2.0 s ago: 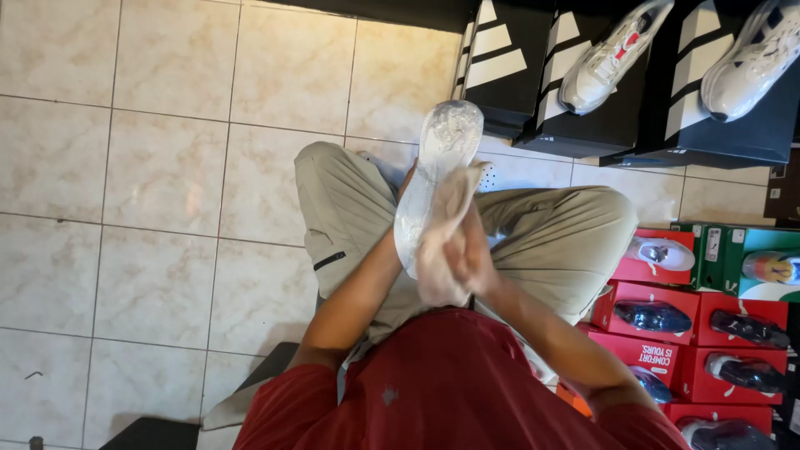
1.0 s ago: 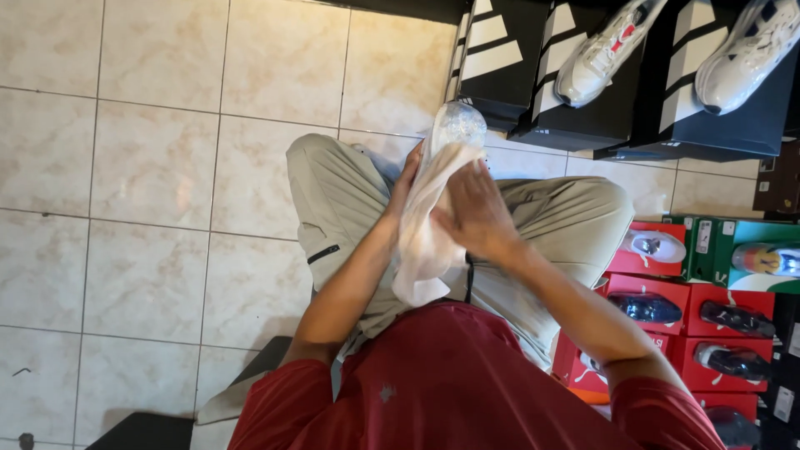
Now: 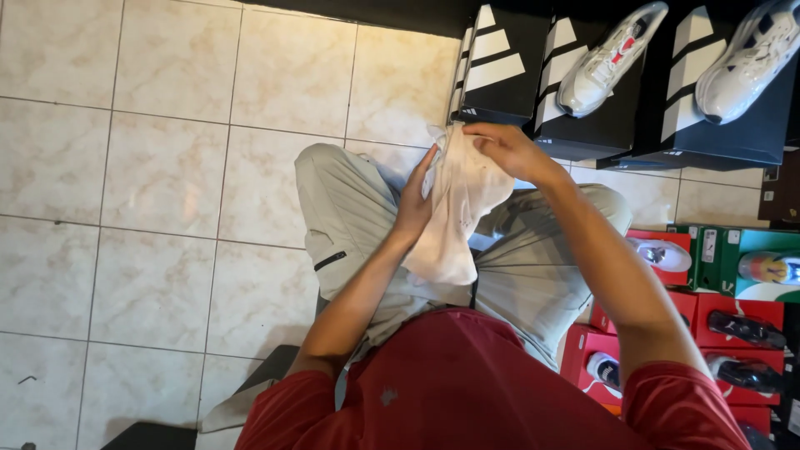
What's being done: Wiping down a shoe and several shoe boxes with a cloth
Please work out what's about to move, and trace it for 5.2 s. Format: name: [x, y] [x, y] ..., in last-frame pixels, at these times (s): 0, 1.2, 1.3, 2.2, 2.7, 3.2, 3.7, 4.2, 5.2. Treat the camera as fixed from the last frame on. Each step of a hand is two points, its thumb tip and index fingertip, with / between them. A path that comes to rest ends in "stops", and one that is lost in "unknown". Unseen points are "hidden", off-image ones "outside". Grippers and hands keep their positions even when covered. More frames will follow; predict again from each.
white sneaker with red stripes: [438, 175] [448, 197] [451, 210] [433, 173] [470, 180] [461, 175] [454, 205] [457, 204] [455, 195]
beige cloth: [459, 202] [470, 166] [487, 148] [472, 195] [520, 212] [476, 189] [487, 177] [483, 172] [490, 207]
left hand: [444, 182]/[436, 146] [442, 178]/[436, 136] [454, 184]/[446, 140] [406, 157]/[391, 123] [420, 163]/[410, 123] [449, 147]/[418, 110] [444, 158]/[419, 129] [449, 165]/[416, 130] [411, 164]/[417, 138]
right hand: [481, 148]/[463, 134] [432, 226]/[448, 180] [455, 200]/[464, 157] [457, 236]/[469, 198] [463, 208]/[468, 182] [473, 216]/[493, 208] [468, 207]/[474, 179] [467, 204]/[484, 167] [448, 212]/[460, 201]

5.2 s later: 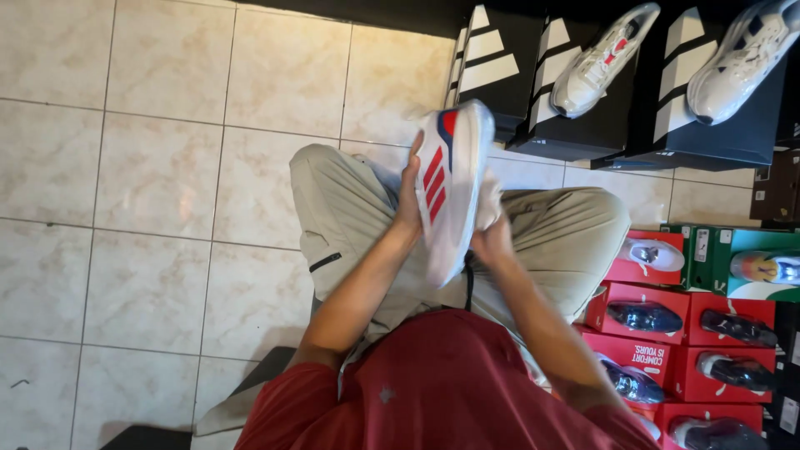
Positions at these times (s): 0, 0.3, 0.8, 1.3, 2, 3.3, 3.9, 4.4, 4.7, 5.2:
white sneaker with red stripes: [452, 190] [451, 166] [443, 155] [462, 179] [447, 186] [471, 218] [473, 199] [450, 192] [449, 189] [442, 189]
beige cloth: [488, 202] [509, 226] [525, 211] [519, 159] [467, 186] [479, 165] [519, 123] [468, 201] [460, 209] [428, 248]
left hand: [410, 158]/[417, 133] [421, 141]/[388, 114] [382, 125]/[443, 81] [413, 133]/[462, 128] [411, 143]/[464, 155] [463, 169]/[458, 163] [445, 146]/[471, 152] [423, 141]/[471, 156] [412, 159]/[456, 174] [409, 149]/[454, 161]
right hand: [445, 207]/[458, 197] [460, 250]/[485, 221] [521, 240]/[481, 216] [498, 195]/[500, 185] [464, 199]/[469, 203] [472, 186]/[475, 165] [518, 134]/[514, 147] [468, 230]/[457, 193] [443, 231]/[430, 208] [415, 270]/[412, 257]

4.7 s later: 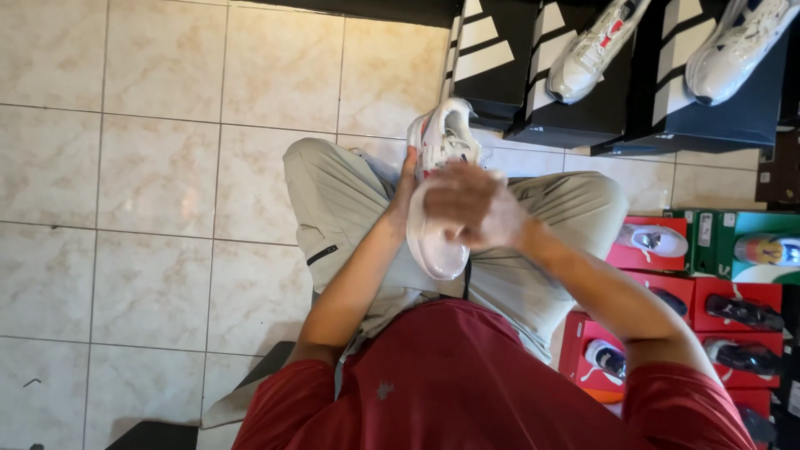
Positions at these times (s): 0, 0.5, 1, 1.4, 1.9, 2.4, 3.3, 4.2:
white sneaker with red stripes: [442, 185] [436, 185] [426, 183] [433, 189] [460, 205] [463, 208] [441, 178] [577, 154]
beige cloth: [450, 206] [422, 247] [430, 256] [465, 184] [514, 150] [517, 136] [473, 199] hidden
left hand: [404, 158]/[449, 169] [401, 147]/[447, 156] [390, 145]/[439, 155] [404, 140]/[452, 153] [420, 151]/[459, 162] [430, 154]/[463, 164] [393, 150]/[429, 153] [508, 109]/[571, 100]
right hand: [433, 230]/[420, 207] [410, 270]/[407, 256] [429, 287]/[418, 266] [461, 206]/[459, 177] [505, 163]/[504, 144] [503, 152]/[515, 124] [475, 223]/[463, 206] [611, 247]/[589, 197]

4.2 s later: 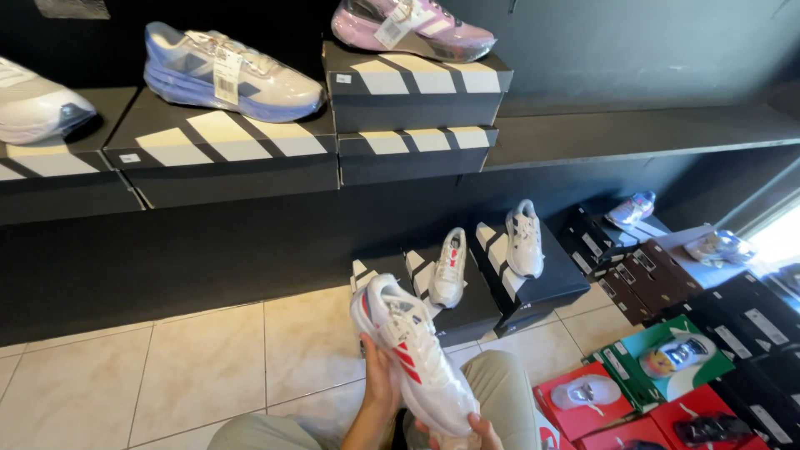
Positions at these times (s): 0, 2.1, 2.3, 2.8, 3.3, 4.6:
white sneaker with red stripes: [415, 356] [557, 149] hidden hidden hidden hidden
beige cloth: hidden [501, 194] [471, 278] [493, 331] [479, 342] [478, 362]
black shoe box with white stripes: [381, 280] [381, 280] [381, 280] [381, 280] [360, 230] [333, 248]
right hand: [474, 418]/[447, 386] [496, 210]/[503, 188] [473, 267]/[483, 259] [510, 332]/[501, 323] [488, 335]/[482, 338] [502, 354]/[496, 345]

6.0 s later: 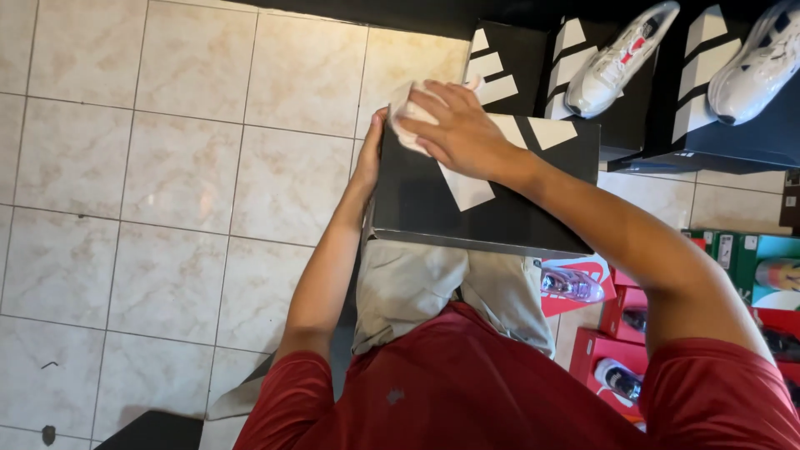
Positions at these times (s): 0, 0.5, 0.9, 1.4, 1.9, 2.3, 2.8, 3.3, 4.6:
beige cloth: [419, 115] [557, 140] [502, 215] [551, 212] [623, 212] [632, 223] [616, 230] [625, 243] [618, 236]
black shoe box with white stripes: [488, 184] [488, 177] [463, 166] [333, 101] [333, 101] [338, 86] stops
black shoe box with white stripes: [506, 69] [506, 69] [506, 69] [506, 69] [506, 69] [506, 69] [506, 69] outside outside
left hand: [377, 121]/[390, 109] [392, 130]/[398, 120] [359, 155]/[351, 147] [286, 161]/[288, 162] [312, 169]/[317, 174] [344, 151]/[320, 143] [479, 128]/[455, 117] [465, 139]/[459, 138] [440, 164]/[438, 136]
right hand: [416, 153]/[399, 138] [544, 170]/[543, 142] [508, 224]/[494, 217] [538, 219]/[548, 218] [605, 226]/[612, 214] [614, 232]/[625, 225] [609, 238]/[622, 225] [608, 259]/[616, 246] [602, 245]/[609, 238]

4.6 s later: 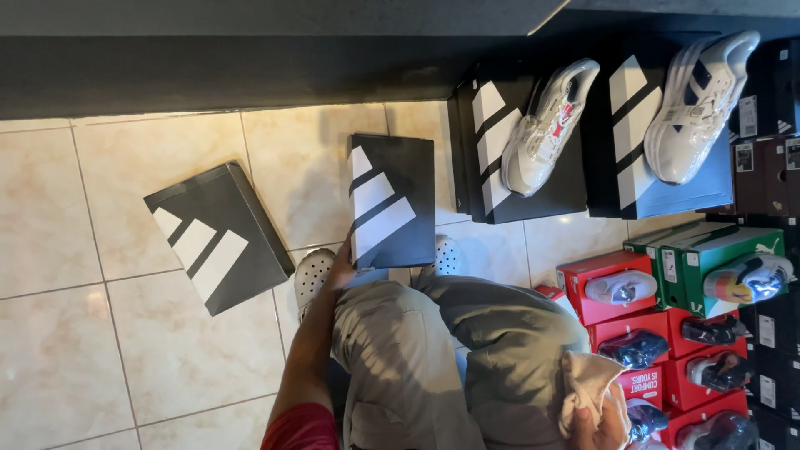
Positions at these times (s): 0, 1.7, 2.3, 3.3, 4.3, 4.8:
beige cloth: [590, 391] outside [387, 434] [369, 296] outside [390, 341]
black shoe box with white stripes: [392, 201] [468, 399] [498, 393] [504, 444] [517, 410] outside
left hand: [368, 262]/[358, 225] [296, 387]/[317, 349] [337, 313]/[342, 275] [352, 367]/[315, 309] [349, 366]/[335, 312] [360, 432]/[340, 359]
right hand: [577, 408]/[580, 388] outside [384, 445]/[358, 402] [350, 315]/[338, 261] outside/[343, 439] [382, 334]/[353, 308]

